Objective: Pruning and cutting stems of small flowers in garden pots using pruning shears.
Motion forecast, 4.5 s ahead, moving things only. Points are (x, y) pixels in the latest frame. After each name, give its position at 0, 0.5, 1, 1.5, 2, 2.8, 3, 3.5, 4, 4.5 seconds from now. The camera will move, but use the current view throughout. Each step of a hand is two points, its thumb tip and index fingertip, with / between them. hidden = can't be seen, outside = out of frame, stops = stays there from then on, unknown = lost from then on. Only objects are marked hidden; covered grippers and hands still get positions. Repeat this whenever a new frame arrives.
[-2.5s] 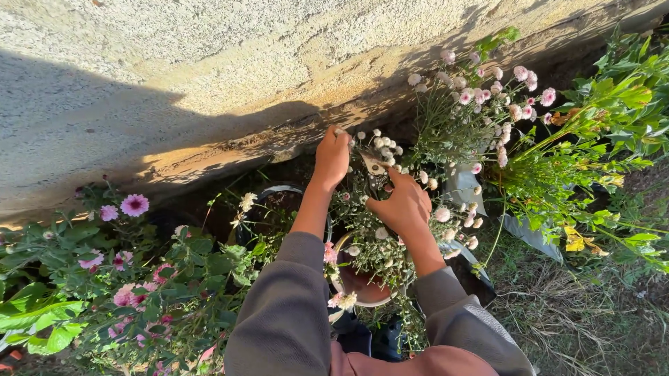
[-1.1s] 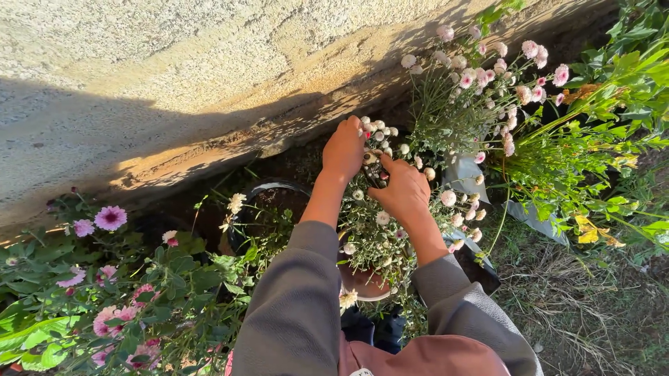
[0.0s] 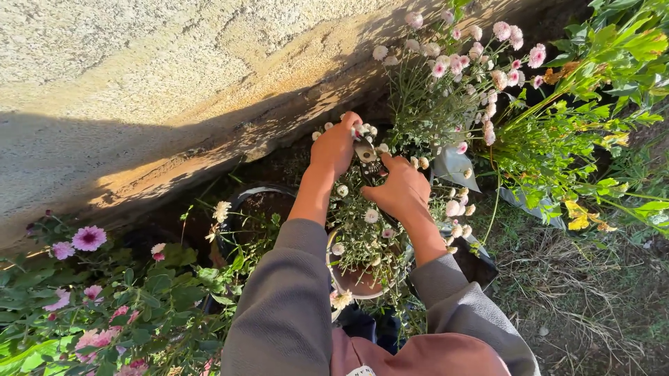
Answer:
black-handled pruning shears: (372, 165) (367, 168) (385, 167) (396, 163) (392, 176) (415, 186) (427, 195) (425, 226) (422, 218) (423, 221)
handful of faded flower heads: hidden (340, 123) (347, 116) hidden hidden hidden hidden (362, 184) (373, 181) (373, 178)
left hand: (347, 139)/(355, 125) (342, 130)/(342, 120) (351, 117)/(350, 117) (370, 131)/(366, 121) (372, 134)/(371, 130) (346, 150)/(352, 155) (343, 163)/(349, 159) (369, 187)/(359, 178) (379, 187)/(376, 179) (381, 182)/(379, 176)
right hand: (365, 193)/(382, 154) (363, 192)/(374, 151) (372, 189)/(394, 157) (385, 192)/(403, 160) (378, 193)/(394, 158) (401, 208)/(421, 169) (410, 214)/(431, 177) (414, 249)/(423, 219) (413, 243)/(430, 205) (414, 248)/(427, 208)

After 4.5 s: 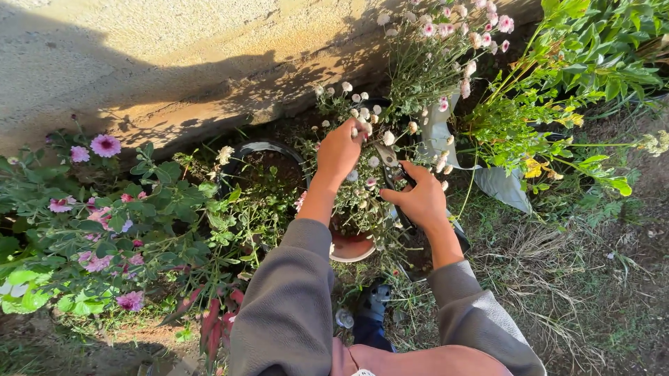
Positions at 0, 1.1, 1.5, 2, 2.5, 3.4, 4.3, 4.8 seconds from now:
black-handled pruning shears: (395, 173) (369, 168) (369, 178) (364, 172) (378, 162) (344, 161) (341, 162) (348, 160)
handful of faded flower heads: (355, 132) (315, 143) (314, 148) (320, 145) (316, 135) (311, 130) (305, 148) (302, 160)
left hand: (362, 135)/(362, 132) (334, 135)/(337, 130) (332, 136)/(336, 132) (340, 133)/(344, 128) (308, 116)/(314, 131) (305, 134)/(303, 136) (313, 133)/(304, 136) (295, 139)/(306, 145)
right hand: (383, 195)/(401, 164) (365, 196)/(379, 149) (360, 201)/(373, 166) (362, 195)/(372, 155) (365, 181)/(385, 146) (347, 188)/(354, 145) (347, 180)/(339, 147) (336, 187)/(353, 148)

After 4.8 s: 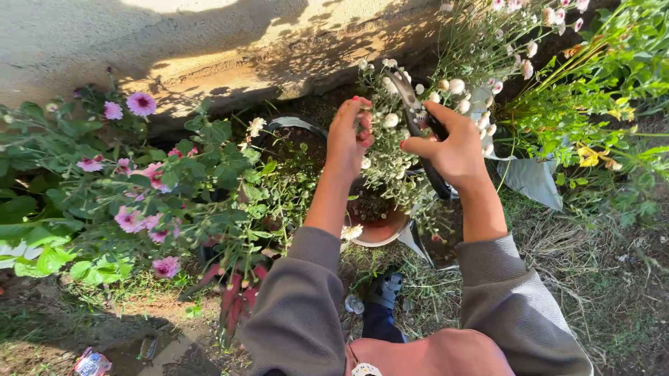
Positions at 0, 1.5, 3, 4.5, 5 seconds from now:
black-handled pruning shears: (420, 120) (376, 284) (510, 181) (435, 164) (441, 157)
handful of faded flower heads: (361, 123) (358, 273) hidden hidden hidden
handful of faded flower heads: hidden hidden hidden (425, 115) (397, 113)
left hand: (357, 100)/(366, 108) (354, 259)/(361, 260) (514, 173)/(516, 149) (423, 121)/(423, 112) (392, 96)/(393, 74)
right hand: (408, 146)/(423, 110) (372, 288)/(377, 265) (497, 202)/(497, 169) (424, 184)/(440, 149) (429, 172)/(446, 136)

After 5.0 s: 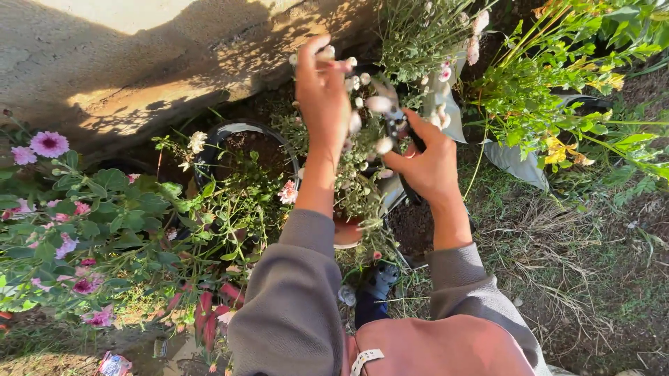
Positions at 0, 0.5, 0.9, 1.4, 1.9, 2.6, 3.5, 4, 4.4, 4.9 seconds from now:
black-handled pruning shears: (401, 134) (384, 129) (369, 126) (364, 121) (404, 121) (398, 241) (362, 274) (371, 271) (383, 251) (349, 230)
handful of faded flower heads: (350, 87) (320, 89) (323, 87) (320, 83) (306, 77) (309, 255) (339, 253) hidden hidden hidden
left hand: (335, 68)/(331, 41) (320, 96)/(323, 77) (334, 94)/(327, 88) (336, 84)/(328, 77) (294, 53)/(306, 74) (303, 235)/(313, 245) (337, 251)/(343, 253) (333, 250)/(339, 241) (368, 244)/(377, 226) (297, 196)/(306, 184)
right hand: (389, 154)/(405, 109) (377, 147)/(386, 108) (362, 146)/(370, 105) (358, 141)/(360, 106) (383, 134)/(396, 89) (389, 263)/(401, 207) (369, 277)/(364, 259) (374, 272)/(372, 252) (378, 260)/(384, 233) (335, 246)/(346, 215)

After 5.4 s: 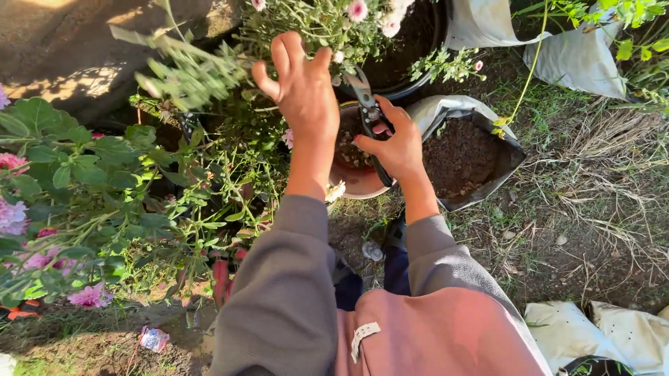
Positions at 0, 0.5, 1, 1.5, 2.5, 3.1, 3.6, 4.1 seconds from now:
black-handled pruning shears: (372, 117) (363, 115) (358, 116) (361, 119) (393, 154) (394, 219) (390, 209) (402, 208)
left hand: (326, 64)/(328, 56) (318, 70)/(330, 58) (339, 76)/(332, 60) (338, 63)/(336, 60) (348, 136)/(357, 123) (370, 212)/(376, 201) (356, 198)/(349, 180) (358, 192)/(366, 180)
right hand: (358, 142)/(375, 97) (350, 141)/(367, 92) (350, 141)/(362, 93) (350, 138)/(365, 99) (385, 173)/(383, 135) (396, 202)/(389, 182) (395, 208)/(387, 188) (409, 201)/(408, 182)

